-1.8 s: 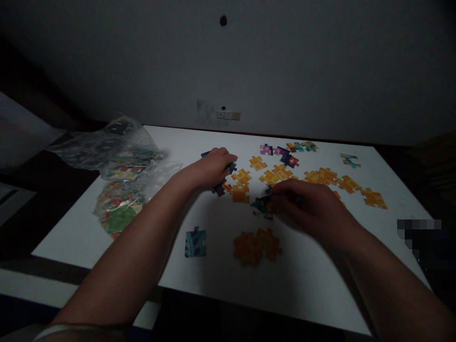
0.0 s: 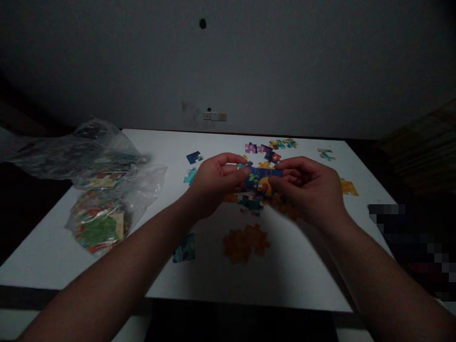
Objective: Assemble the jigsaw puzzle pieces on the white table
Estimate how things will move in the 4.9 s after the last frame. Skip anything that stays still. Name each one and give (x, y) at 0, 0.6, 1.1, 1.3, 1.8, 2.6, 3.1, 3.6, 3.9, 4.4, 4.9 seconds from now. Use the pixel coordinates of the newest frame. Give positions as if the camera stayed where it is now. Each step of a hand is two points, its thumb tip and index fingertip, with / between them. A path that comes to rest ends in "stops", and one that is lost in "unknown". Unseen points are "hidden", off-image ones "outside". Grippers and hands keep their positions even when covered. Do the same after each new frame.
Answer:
left hand: (255, 174)/(245, 165) (257, 178)/(243, 164) (258, 179)/(243, 165) (256, 179)/(243, 165) (250, 164)/(246, 164) (248, 165)/(250, 165) (238, 158)/(247, 164) (228, 152)/(248, 162) (230, 150)/(247, 161) (230, 149)/(247, 162) (249, 168)/(251, 166)
right hand: (265, 179)/(273, 169) (266, 178)/(272, 168) (264, 179)/(273, 167) (263, 178)/(272, 168) (263, 178)/(270, 168) (263, 178)/(272, 168) (274, 165)/(269, 167) (281, 161)/(273, 166) (281, 161)/(272, 166) (274, 167)/(270, 166) (267, 175)/(273, 164)

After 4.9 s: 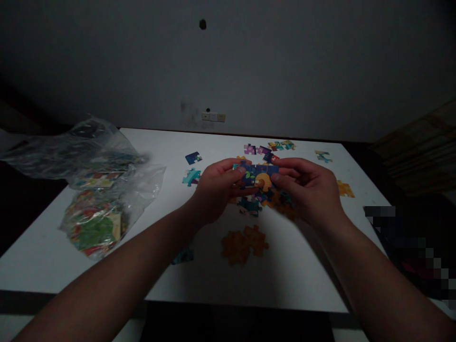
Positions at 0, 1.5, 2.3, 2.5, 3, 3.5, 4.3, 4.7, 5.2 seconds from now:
blue puzzle piece with orange curve: (265, 179) (270, 174) (273, 178) (273, 202) (271, 236) (276, 239) (275, 237) (278, 244) (289, 178)
blue puzzle piece with green sprout: (247, 176) (239, 170) (244, 165) (229, 156) (217, 153) (223, 163) stops
dark blue corner puzzle piece: (193, 158) (193, 158) (193, 158) (193, 158) hidden hidden (194, 158) (202, 148) (204, 143)
left hand: (250, 169)/(251, 167) (245, 167)/(242, 166) (243, 164)/(233, 165) (229, 157)/(219, 158) (213, 152)/(210, 145) (216, 160)/(215, 160) (194, 163)/(195, 158) (199, 155)/(203, 146) (201, 150)/(205, 140)
right hand: (267, 177)/(273, 165) (276, 165)/(279, 162) (279, 172)/(279, 165) (272, 203)/(267, 206) (275, 233)/(270, 234) (280, 241)/(274, 244) (272, 236)/(267, 245) (281, 237)/(277, 245) (285, 168)/(290, 167)

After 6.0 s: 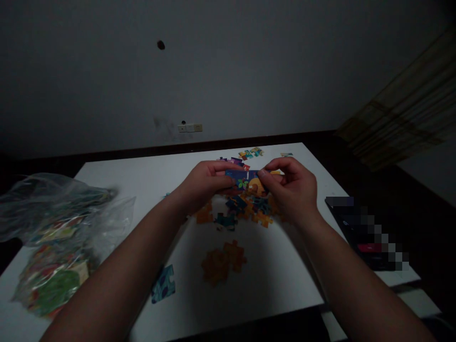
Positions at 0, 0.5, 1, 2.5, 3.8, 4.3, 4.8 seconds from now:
blue puzzle piece with orange curve: (256, 182) (255, 184) (242, 188) (261, 256) (278, 186) (277, 190) hidden
dark blue corner puzzle piece: (238, 180) (237, 180) (221, 183) (172, 167) hidden (171, 167) (171, 167)
navy patterned puzzle piece: (237, 204) (237, 204) (237, 204) (237, 204) (237, 204) (237, 199) (215, 191)
left hand: (241, 186)/(245, 172) (243, 186)/(246, 173) (224, 189)/(231, 179) (175, 170)/(177, 167) (203, 169)/(199, 162) (234, 202)/(239, 203) (215, 191)/(222, 192)
right hand: (256, 173)/(266, 170) (256, 174)/(265, 174) (246, 178)/(259, 183) (262, 243)/(258, 251) (283, 188)/(276, 182) (280, 191)/(272, 189) (263, 199)/(258, 192)

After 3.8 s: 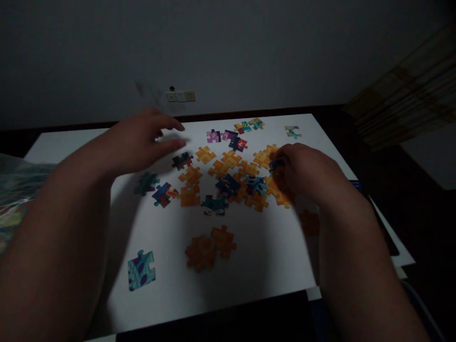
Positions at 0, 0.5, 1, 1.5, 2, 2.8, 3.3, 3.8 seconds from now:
navy patterned puzzle piece: (227, 185) (228, 180) (202, 171) (217, 181) hidden hidden (209, 187) (209, 187)
blue puzzle piece with teal leaves: (256, 185) (256, 185) (254, 181) (260, 172) (264, 177) (258, 187) (262, 195) (262, 195)
orange puzzle piece: hidden hidden (238, 188) (238, 188) (239, 198) (243, 218) stops
left hand: (184, 143)/(181, 134) (224, 183)/(230, 184) (200, 171)/(211, 172) (216, 184)/(223, 185) (235, 201)/(239, 195) (241, 212)/(242, 216) (214, 158)/(218, 156) (238, 122)/(237, 114)
right hand: (282, 167)/(275, 161) (279, 172)/(270, 168) (258, 180)/(253, 172) (260, 179)/(258, 179) (265, 182)/(257, 180) (262, 192)/(247, 191) (267, 150)/(259, 149) (262, 133)/(253, 125)

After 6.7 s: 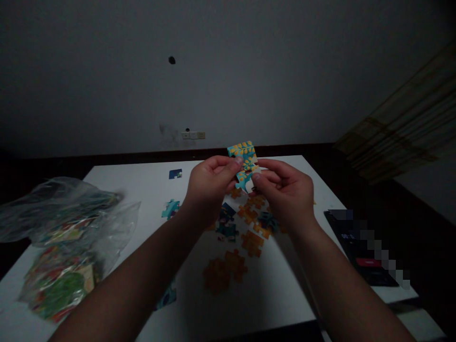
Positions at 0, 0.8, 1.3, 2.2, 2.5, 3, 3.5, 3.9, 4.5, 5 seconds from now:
teal puzzle piece with yellow spots: (242, 153) (243, 158) (244, 159) (242, 164) (243, 164) (248, 163) (253, 159) (284, 154) (273, 163) hidden
teal and white puzzle piece: (247, 178) (249, 180) (248, 180) (247, 182) (247, 181) (247, 181) (251, 177) (284, 164) (275, 171) (272, 169)
left hand: (247, 157)/(237, 166) (254, 168)/(242, 171) (253, 170)/(239, 172) (255, 180)/(242, 169) (252, 177)/(238, 167) (254, 179)/(236, 165) (237, 161)/(235, 164) (246, 172)/(239, 169) (237, 175)/(234, 169) (223, 177)/(228, 172)
right hand: (249, 175)/(251, 163) (251, 175)/(258, 157) (250, 177)/(256, 162) (250, 171)/(251, 171) (250, 172)/(251, 172) (252, 175)/(255, 179) (260, 168)/(261, 169) (287, 157)/(292, 157) (278, 169)/(281, 170) (275, 166)/(276, 165)

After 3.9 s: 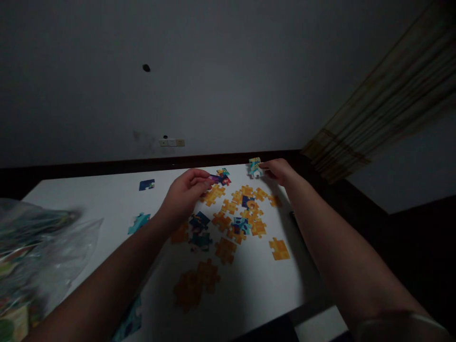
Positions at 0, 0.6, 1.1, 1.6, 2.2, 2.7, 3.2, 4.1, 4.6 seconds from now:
teal puzzle piece with yellow spots: (254, 162) (246, 170) hidden hidden hidden (246, 172) stops
teal and white puzzle piece: (254, 172) (248, 178) (245, 176) hidden hidden hidden (247, 179) stops
teal puzzle piece with yellow flower: (223, 172) (223, 172) (223, 172) (228, 176) (234, 180) (228, 188) (198, 190) (138, 205) (133, 205)
dark purple and red puzzle piece: (225, 181) (225, 181) (225, 181) (220, 178) (224, 185) (218, 195) hidden hidden (211, 206)
left hand: (215, 182)/(210, 179) (208, 185)/(206, 179) (196, 187)/(201, 182) (194, 189)/(202, 184) (200, 192)/(206, 188) (206, 198)/(214, 186) (200, 192)/(196, 188) (140, 205)/(134, 208) (139, 206)/(130, 209)
right hand: (258, 165)/(262, 165) (251, 176)/(253, 177) (248, 173)/(250, 172) (227, 184)/(214, 174) (234, 182)/(233, 184) (226, 189)/(225, 182) (219, 196)/(211, 189) unknown

